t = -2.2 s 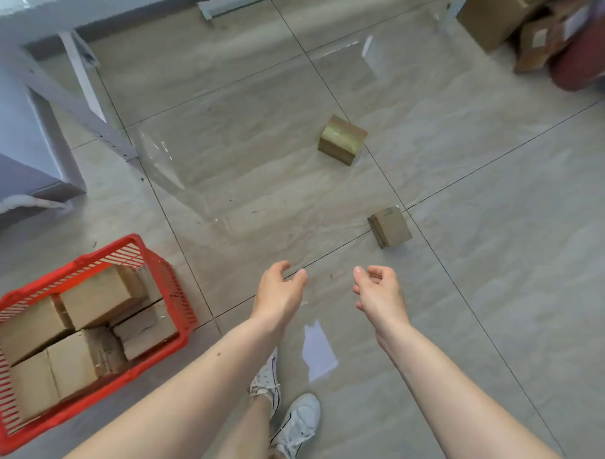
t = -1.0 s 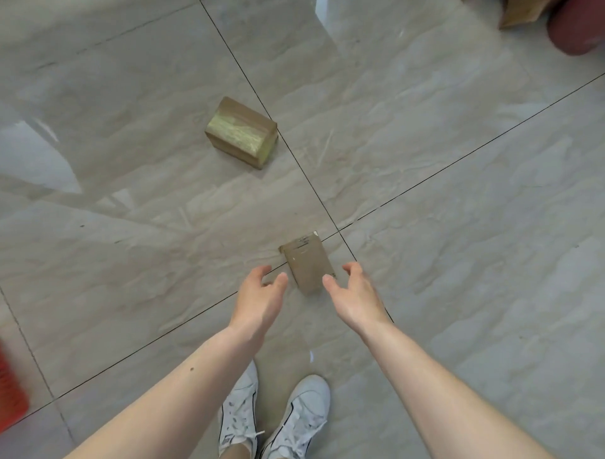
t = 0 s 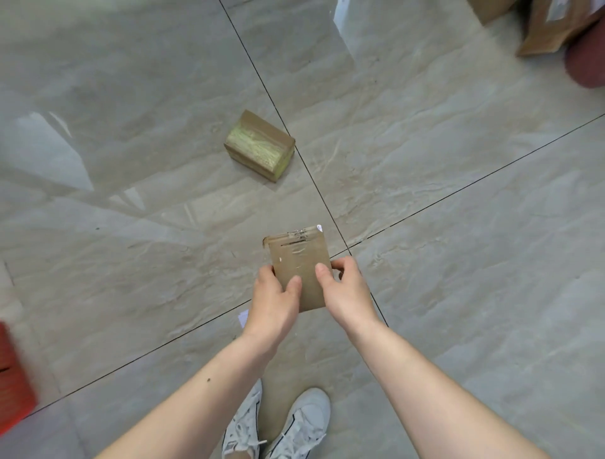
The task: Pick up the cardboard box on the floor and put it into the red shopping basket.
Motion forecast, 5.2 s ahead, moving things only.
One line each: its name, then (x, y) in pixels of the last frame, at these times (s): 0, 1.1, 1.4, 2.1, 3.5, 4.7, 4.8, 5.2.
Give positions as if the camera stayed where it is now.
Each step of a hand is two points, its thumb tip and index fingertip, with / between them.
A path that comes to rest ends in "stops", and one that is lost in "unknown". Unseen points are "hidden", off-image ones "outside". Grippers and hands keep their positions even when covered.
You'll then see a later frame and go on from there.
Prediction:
small brown cardboard box with clear tape: (300, 267) (10, 389) outside outside outside outside stops
left hand: (295, 274)/(284, 268) outside outside outside outside outside outside outside
right hand: (320, 262)/(326, 264) outside/(105, 301) outside unknown

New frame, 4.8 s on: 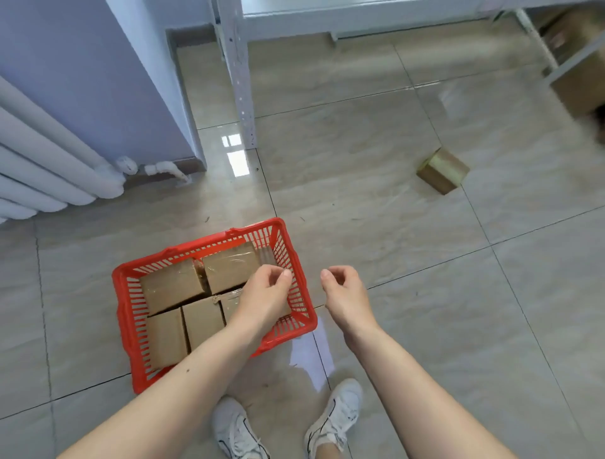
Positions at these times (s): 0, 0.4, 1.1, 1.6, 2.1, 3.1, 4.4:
cardboard box with yellow tape: (442, 171) (442, 171) (442, 171) (442, 171) (442, 171) (490, 126) (490, 150)
left hand: (287, 267)/(290, 271) (408, 232)/(410, 238) (502, 130)/(496, 140) (506, 124)/(502, 130) (460, 155)/(442, 155) (494, 114)/(477, 105) (523, 138)/(482, 96)
right hand: (324, 270)/(324, 271) (435, 242)/(433, 243) (532, 152)/(529, 159) (532, 138)/(531, 145) (479, 161)/(485, 160) (507, 116)/(511, 120) (515, 150)/(504, 150)

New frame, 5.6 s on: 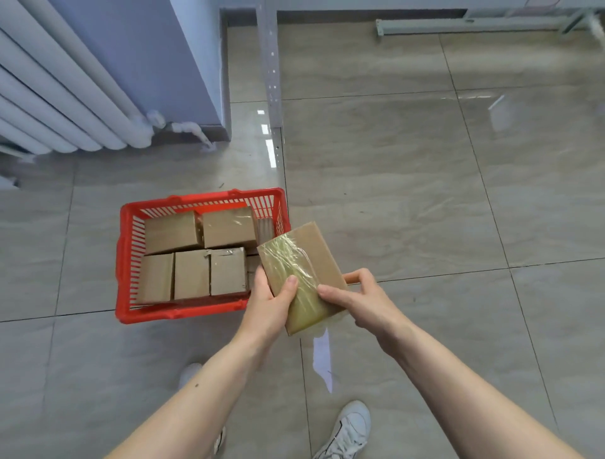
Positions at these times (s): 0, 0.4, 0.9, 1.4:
cardboard box with yellow tape: (302, 275) (269, 268) (261, 258) (259, 257)
left hand: (298, 275)/(284, 260) (249, 269)/(255, 254) (258, 255)/(258, 249) (250, 263)/(253, 247)
right hand: (318, 287)/(336, 283) (257, 286)/(302, 265) (249, 265)/(287, 255) (251, 271)/(279, 255)

